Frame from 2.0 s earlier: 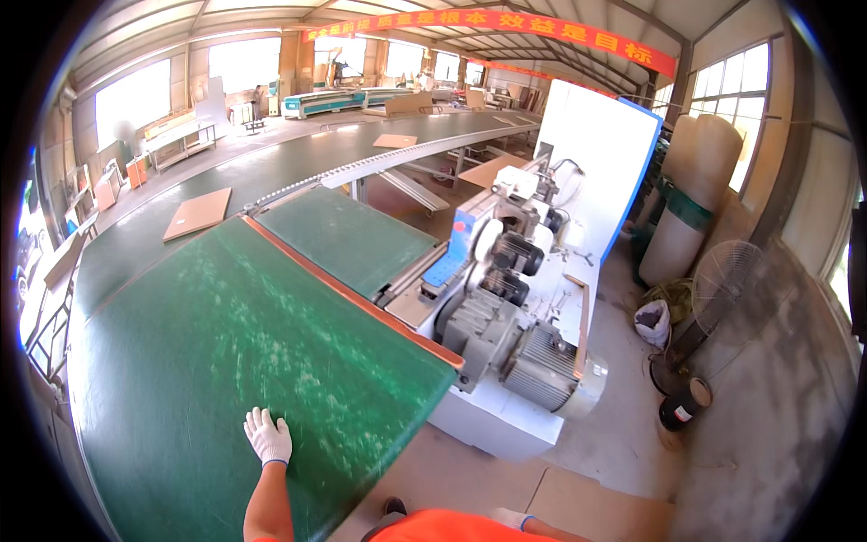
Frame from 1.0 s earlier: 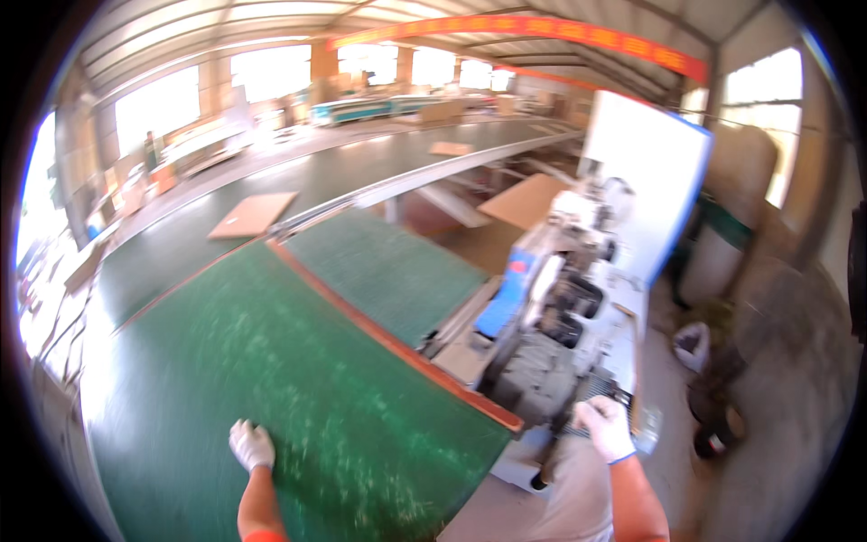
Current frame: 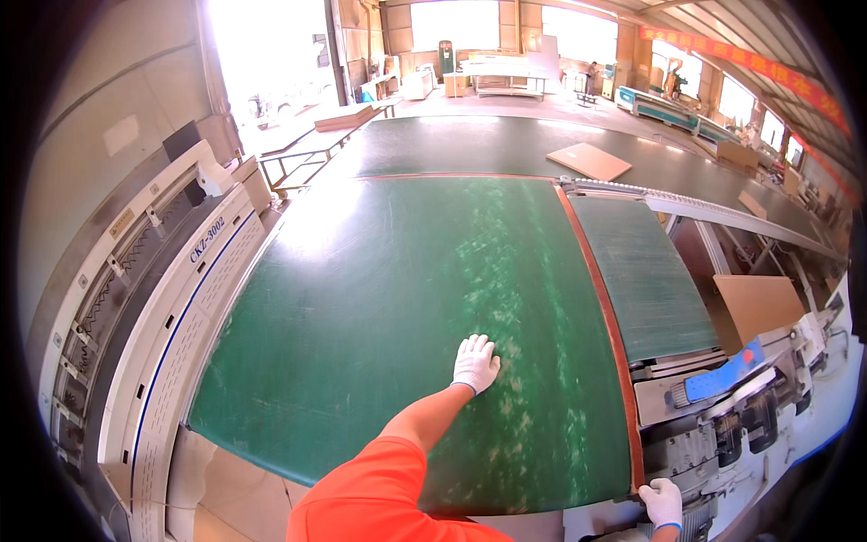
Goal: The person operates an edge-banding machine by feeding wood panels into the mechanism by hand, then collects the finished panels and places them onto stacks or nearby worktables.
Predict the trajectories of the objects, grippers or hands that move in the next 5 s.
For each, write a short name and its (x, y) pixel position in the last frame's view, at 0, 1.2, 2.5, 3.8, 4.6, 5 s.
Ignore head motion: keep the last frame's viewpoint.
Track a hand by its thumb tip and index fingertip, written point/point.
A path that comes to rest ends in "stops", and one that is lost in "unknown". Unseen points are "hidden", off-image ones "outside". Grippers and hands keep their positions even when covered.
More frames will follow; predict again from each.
large wood panel: (759, 306) (759, 306) (759, 306) hidden (617, 351) (616, 325)
left hand: (496, 359)/(490, 345) (520, 361)/(515, 349) (604, 406)/(607, 371) unknown

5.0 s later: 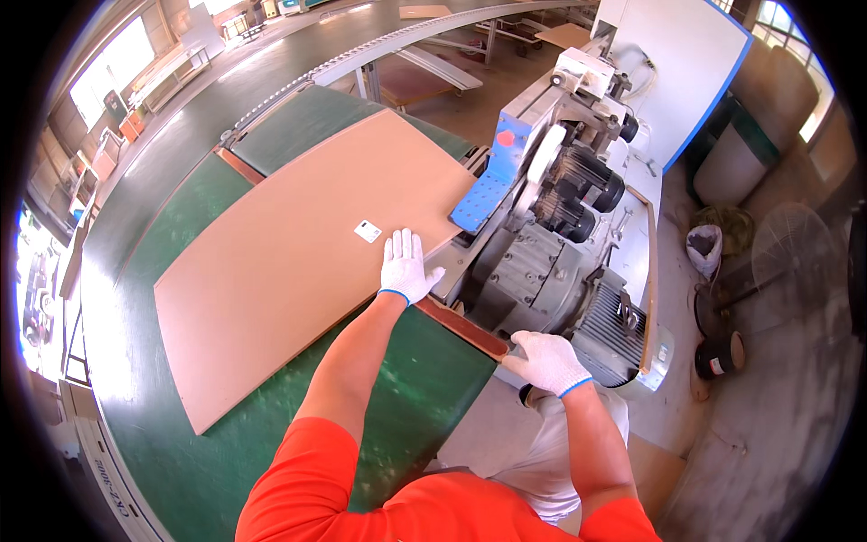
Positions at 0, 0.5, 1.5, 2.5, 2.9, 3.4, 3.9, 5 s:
large wood panel: (306, 255) (312, 225) (246, 93) stops
left hand: (438, 271)/(411, 236) (485, 262)/(462, 226) (186, 421)/(174, 426) (276, 338)/(257, 333) (283, 335)/(267, 329) (287, 331)/(272, 324) stops
right hand: (508, 358)/(523, 348) (516, 360)/(527, 346) (491, 363)/(502, 350) (478, 360)/(492, 348) stops

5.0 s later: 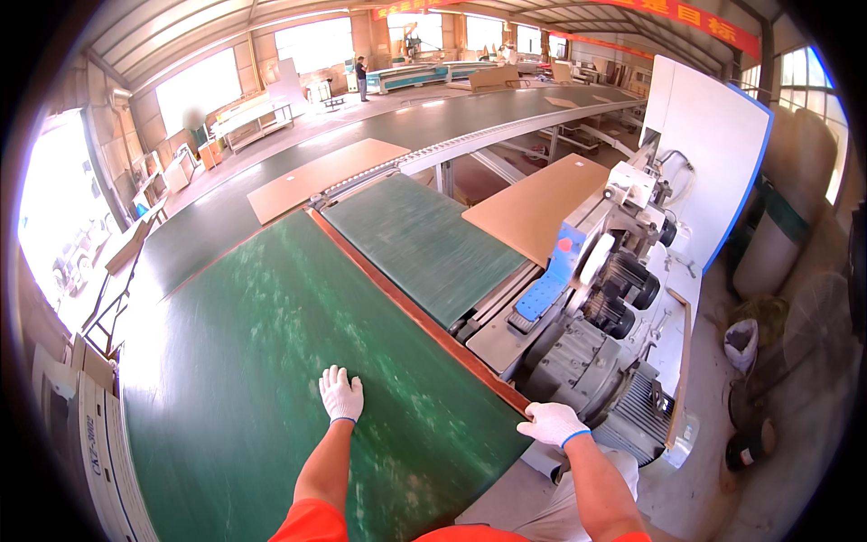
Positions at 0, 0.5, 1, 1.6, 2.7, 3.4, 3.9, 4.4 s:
large grooved wood panel: (539, 206) (539, 206) (539, 206) (539, 206) (433, 332) (402, 345) (379, 355) (353, 346)
left hand: (355, 380)/(342, 370) (354, 380)/(342, 371) (353, 380)/(341, 371) (368, 384)/(353, 372) (493, 422)/(473, 383) unknown

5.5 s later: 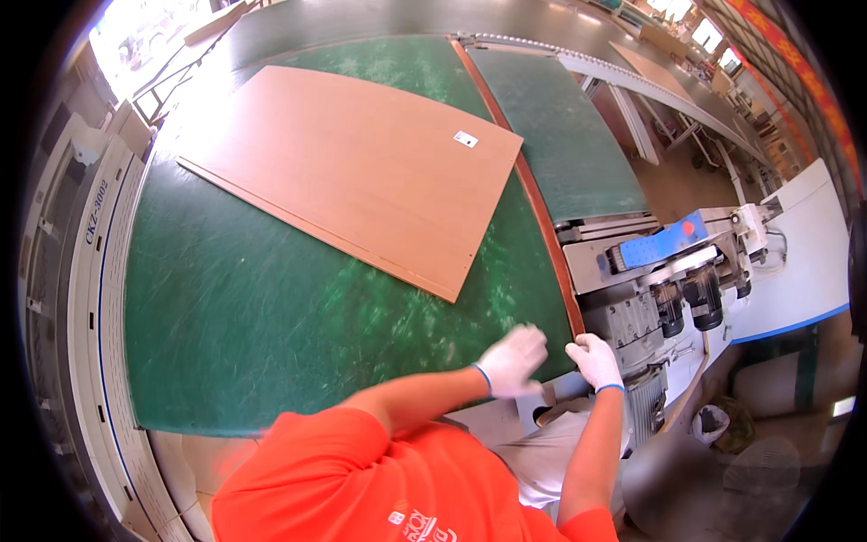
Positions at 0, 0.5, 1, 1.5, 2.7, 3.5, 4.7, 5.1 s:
narrow wood panel: hidden hidden hidden hidden hidden (638, 257) (603, 276) (631, 328)
left hand: (533, 388)/(534, 352) (504, 378)/(517, 356) (477, 286)/(477, 266) (452, 269)/(448, 249) (445, 258)/(441, 239) (442, 257)/(439, 238) (514, 315)/(519, 248) (438, 359)/(456, 301)
right hand: (572, 349)/(582, 341) (574, 356)/(586, 347) (576, 356)/(587, 347) (572, 355)/(583, 346) (571, 355)/(582, 345) (569, 353)/(576, 350) (570, 357)/(578, 352) (434, 352)/(449, 311)

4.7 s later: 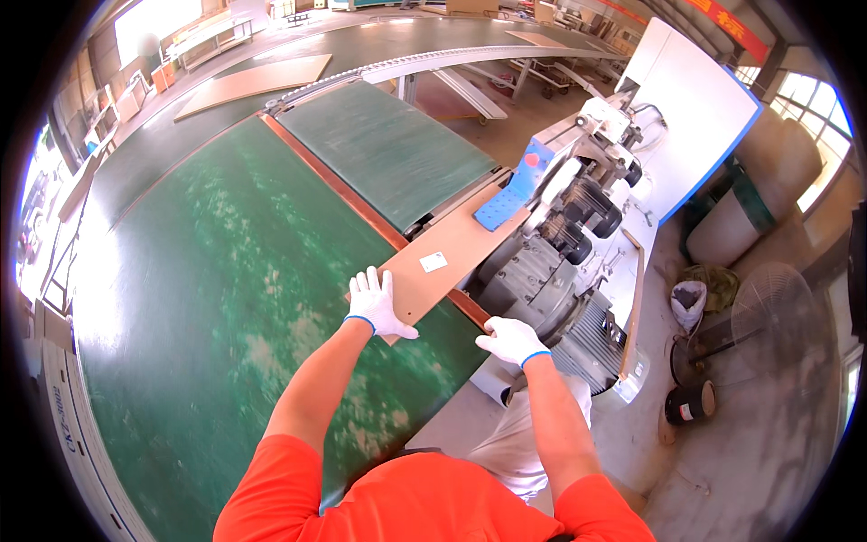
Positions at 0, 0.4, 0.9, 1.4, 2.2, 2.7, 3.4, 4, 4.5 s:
narrow wood panel: (440, 260) (434, 309) (326, 331) (211, 131) stops
left hand: (410, 333)/(382, 273) (369, 407)/(353, 350) (272, 354)/(241, 325) (499, 359)/(495, 326) (343, 323)/(330, 305) (318, 319)/(303, 305) stops
right hand: (481, 339)/(490, 330) (350, 405)/(342, 364) (479, 326)/(485, 312) (520, 330)/(529, 321) (477, 335)/(492, 324) stops

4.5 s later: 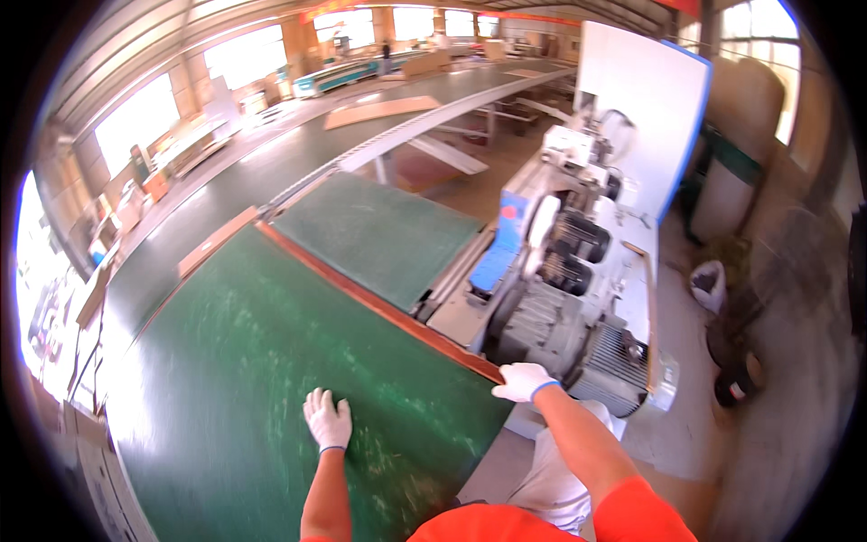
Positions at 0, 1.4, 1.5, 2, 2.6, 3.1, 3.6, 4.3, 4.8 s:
narrow wood panel: (217, 240) (217, 240) (217, 240) (217, 240) (187, 247) (305, 165) stops
narrow wood panel: hidden (468, 303) (468, 303) (468, 303) (468, 303) (468, 303) (468, 303) (365, 328) (256, 297)
long wooden stick with a hooked end: (652, 314) (678, 271) (675, 237) (329, 281) (228, 282) (315, 243) (639, 261) (653, 316) (647, 315)
left hand: (345, 401)/(330, 391) (361, 403)/(341, 390) (393, 392)/(375, 377) (389, 441)/(366, 424) (369, 475)/(340, 465) (299, 427)/(281, 422) (401, 393)/(382, 374) (445, 383)/(433, 358) (271, 418)/(260, 415)
right hand: (501, 390)/(513, 380) (653, 355)/(654, 360) (633, 378)/(637, 380) (447, 409)/(439, 379) (284, 323)/(291, 305) (406, 337)/(408, 300) (631, 380)/(653, 356) (649, 376)/(650, 371) (615, 347)/(624, 333)

